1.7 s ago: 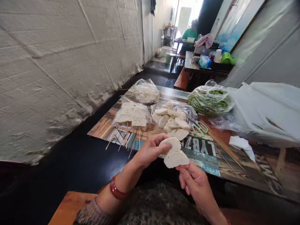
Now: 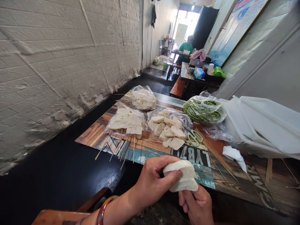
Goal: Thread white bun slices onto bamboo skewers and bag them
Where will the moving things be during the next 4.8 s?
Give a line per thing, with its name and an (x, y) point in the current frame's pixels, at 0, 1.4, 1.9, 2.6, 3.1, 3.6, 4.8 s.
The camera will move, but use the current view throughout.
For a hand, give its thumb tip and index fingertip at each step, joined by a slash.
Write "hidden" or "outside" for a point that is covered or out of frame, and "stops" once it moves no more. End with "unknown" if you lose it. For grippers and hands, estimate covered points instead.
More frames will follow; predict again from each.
bamboo skewer with white bun slices: (185, 185) (172, 173) (171, 172) (200, 154) (202, 152) (201, 153) (174, 168)
oval white bun slice: (180, 169) (169, 157) (170, 157) (199, 142) (201, 140) (200, 141) (169, 154)
small white bun slice: hidden hidden hidden hidden hidden (163, 134) (166, 140)
left hand: (182, 173)/(185, 169) (171, 155)/(172, 152) (174, 155)/(176, 158) (165, 137)/(164, 135) (164, 138)/(163, 137) (166, 137)/(161, 127) (167, 137)/(164, 134)
right hand: (182, 186)/(179, 203) (176, 183)/(173, 186) (177, 180)/(174, 187) (199, 160)/(196, 162) (200, 158)/(198, 158) (200, 160)/(197, 159) (175, 173)/(170, 175)

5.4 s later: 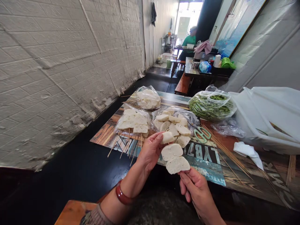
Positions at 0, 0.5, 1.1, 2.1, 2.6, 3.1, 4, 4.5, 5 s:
small white bun slice: (167, 137) (164, 137) (166, 139) (164, 137) (166, 140) (167, 140) (169, 145) (166, 144) (167, 146)
left hand: (165, 135)/(166, 133) (163, 135)/(163, 133) (167, 138)/(166, 135) (165, 137)/(163, 133) (167, 138)/(167, 136) (167, 140)/(165, 130) (172, 146)/(171, 140) (168, 145)/(167, 138) (168, 144)/(169, 141)
right hand: (179, 171)/(175, 174) (177, 172)/(174, 173) (176, 170)/(174, 171) (176, 171)/(173, 173) (176, 167)/(171, 170) (177, 169)/(173, 172) (181, 176)/(177, 182) (178, 175)/(175, 181) (177, 174)/(175, 179)

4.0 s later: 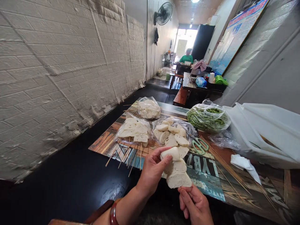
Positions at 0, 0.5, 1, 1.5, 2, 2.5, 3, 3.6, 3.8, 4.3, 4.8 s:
bamboo skewer with white bun slices: (179, 180) (177, 180) (177, 180) (177, 181) (173, 176) (169, 170) (167, 175) (177, 154) (180, 150) (142, 143) (134, 135)
oval white bun slice: (176, 167) (174, 166) (174, 167) (174, 168) (169, 163) (164, 158) (165, 162) (174, 144) (176, 138) (137, 134) (130, 129)
small white bun slice: (171, 154) (168, 153) (168, 155) (168, 155) (164, 151) (159, 146) (158, 150) (169, 135) (171, 127) (132, 127) (126, 123)
left hand: (174, 156)/(172, 149) (169, 154)/(169, 148) (170, 153)/(170, 150) (171, 154)/(170, 152) (165, 150)/(164, 147) (159, 146)/(165, 146) (163, 152)/(167, 150) (145, 145)/(151, 144) (123, 138)/(128, 137) (126, 121)/(124, 117) (119, 118)/(120, 120)
right hand: (181, 188)/(177, 195) (178, 187)/(175, 194) (177, 186)/(175, 192) (178, 186)/(176, 192) (176, 187)/(171, 189) (175, 186)/(171, 189) unknown

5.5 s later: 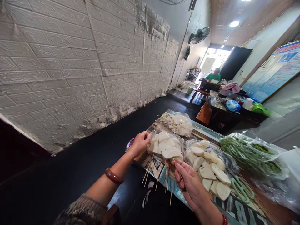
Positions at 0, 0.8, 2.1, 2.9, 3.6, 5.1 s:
bamboo skewer with white bun slices: (171, 153) (162, 153) (170, 157) (182, 160) (181, 152) (191, 151)
oval white bun slice: (167, 144) (161, 144) (162, 146) (171, 149) hidden hidden
small white bun slice: (164, 137) (159, 138) (160, 138) (170, 141) hidden hidden
left hand: (152, 137)/(149, 141) (154, 139)/(153, 140) (150, 142)/(144, 135) (164, 130)/(165, 133) (168, 125)/(168, 128) (172, 151)/(176, 144)
right hand: (175, 161)/(170, 164) (164, 162)/(160, 164) (161, 167)/(160, 172) (175, 170)/(169, 173) (176, 160)/(171, 165) (185, 135)/(181, 139)

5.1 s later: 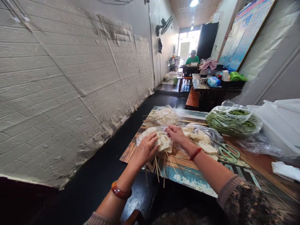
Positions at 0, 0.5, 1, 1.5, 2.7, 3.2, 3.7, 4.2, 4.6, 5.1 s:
bamboo skewer with white bun slices: (162, 142) (162, 142) (154, 140) (155, 138) (156, 131) (154, 126) (143, 127) (153, 142) (164, 136) hidden
clear plastic bag of skewered bun slices: (156, 141) (155, 141) (153, 143) (153, 144) (155, 138) (152, 132) (146, 130) (151, 145) (156, 139) (165, 132)
left hand: (158, 146)/(160, 138) (145, 150)/(141, 147) (133, 145)/(135, 148) (132, 131)/(136, 132) (135, 124)/(140, 122) (127, 118)/(133, 116) (129, 122)/(131, 117) (139, 147)/(136, 150) (148, 136)/(146, 130) (158, 136)/(156, 128)
right hand: (167, 127)/(165, 132) (174, 133)/(173, 134) (172, 134)/(173, 138) (167, 136)/(170, 138) unknown

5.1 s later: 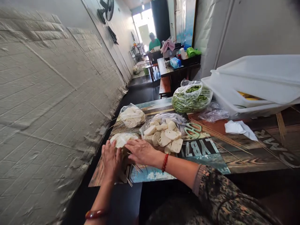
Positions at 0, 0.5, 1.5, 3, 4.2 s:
clear plastic bag of skewered bun slices: (124, 143) (118, 147) stops
left hand: (121, 148)/(118, 140) (123, 145)/(122, 140) (177, 147)/(177, 134) (178, 146)/(172, 134) (151, 142)/(148, 134)
right hand: (128, 160)/(125, 151) (183, 113)/(180, 112) (193, 117)/(191, 118) (195, 122)/(195, 125) (194, 124)/(193, 126)

